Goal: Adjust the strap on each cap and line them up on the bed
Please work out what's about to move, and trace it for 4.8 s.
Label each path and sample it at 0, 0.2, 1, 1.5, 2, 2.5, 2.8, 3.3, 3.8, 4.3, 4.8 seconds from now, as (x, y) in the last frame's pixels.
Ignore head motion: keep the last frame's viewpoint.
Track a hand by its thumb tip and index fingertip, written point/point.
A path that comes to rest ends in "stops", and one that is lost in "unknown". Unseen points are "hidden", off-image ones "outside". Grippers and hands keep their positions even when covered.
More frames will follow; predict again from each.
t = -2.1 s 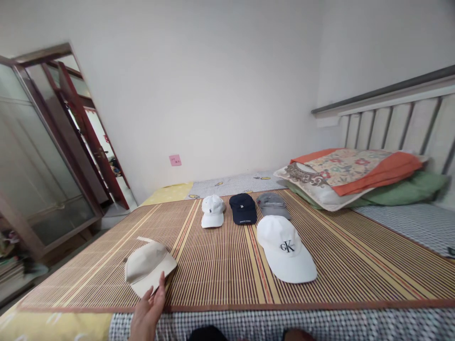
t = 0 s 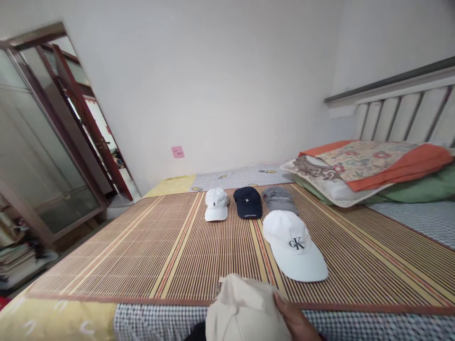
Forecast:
beige baseball cap: (246, 311) (243, 310) (246, 278) (241, 249) (237, 243) (237, 239) (236, 237) (233, 238) (236, 243) stops

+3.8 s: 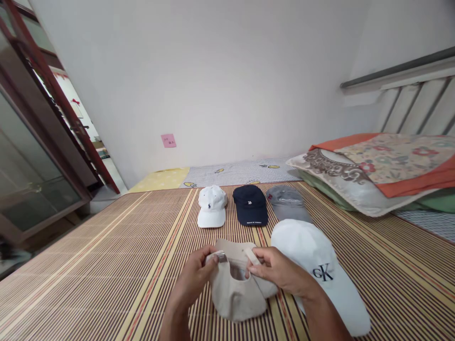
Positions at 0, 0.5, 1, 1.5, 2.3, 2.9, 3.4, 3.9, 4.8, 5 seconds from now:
beige baseball cap: (240, 282) (244, 285) (243, 287) (244, 287) (244, 287) (246, 287) (247, 287) stops
left hand: (223, 253)/(221, 264) (230, 261)/(231, 266) (228, 266)/(226, 274) (226, 267)/(223, 274) (226, 267)/(224, 276) (228, 267)/(224, 277) (231, 265)/(227, 273) (233, 264)/(230, 273) stops
right hand: (247, 269)/(247, 272) (256, 242)/(248, 250) (250, 243)/(243, 256) (242, 260)/(250, 279) (244, 265)/(250, 279) (243, 270)/(249, 279) (245, 268)/(250, 274) (243, 267)/(248, 268) (242, 263)/(245, 263) (241, 261)/(245, 263)

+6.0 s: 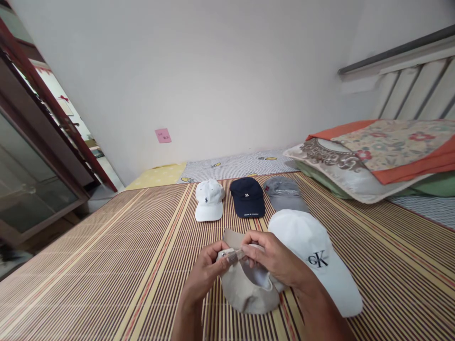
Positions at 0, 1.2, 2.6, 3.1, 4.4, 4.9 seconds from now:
left hand: (234, 256)/(229, 262) (239, 261)/(231, 270) (223, 260)/(219, 267) (220, 254)/(216, 263) (244, 264)/(234, 256) (246, 264)/(236, 257)
right hand: (240, 248)/(245, 256) (241, 261)/(249, 270) (258, 248)/(253, 252) (260, 253)/(254, 252) (247, 255)/(247, 256) (244, 256)/(247, 257)

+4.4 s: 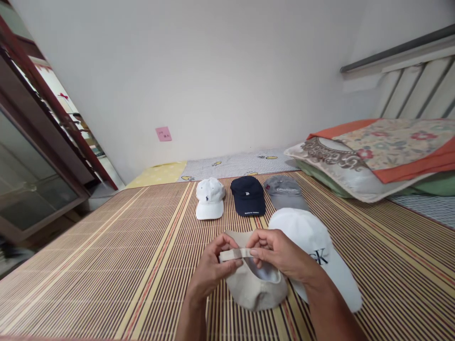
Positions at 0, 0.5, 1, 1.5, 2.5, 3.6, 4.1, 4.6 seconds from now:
beige baseball cap: (255, 274) (256, 274) (257, 274) (256, 275) (250, 272) (234, 295) (230, 295) (237, 286)
left hand: (245, 261)/(235, 254) (247, 261)/(237, 254) (248, 263)/(239, 255) (239, 250)/(240, 258) (228, 250)/(224, 264) (191, 257)/(197, 268) (184, 253)/(188, 266) (190, 248)/(199, 243)
right hand: (248, 253)/(248, 253) (245, 253)/(248, 255) (243, 252)/(248, 258) (243, 252)/(247, 256) (246, 244)/(248, 253) (265, 264)/(243, 251) (259, 277)/(250, 287) (272, 239)/(251, 244)

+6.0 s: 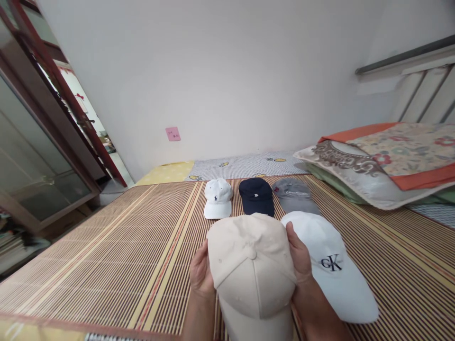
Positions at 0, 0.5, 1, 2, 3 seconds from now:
beige baseball cap: (252, 273) (253, 278) (250, 278) (246, 272) (238, 262)
left hand: (206, 242)/(214, 234) (212, 249)/(220, 241) (205, 243)/(222, 236) (205, 232)/(220, 228) (208, 229)/(216, 231)
right hand: (285, 222)/(257, 214) (274, 224)/(251, 227) unknown

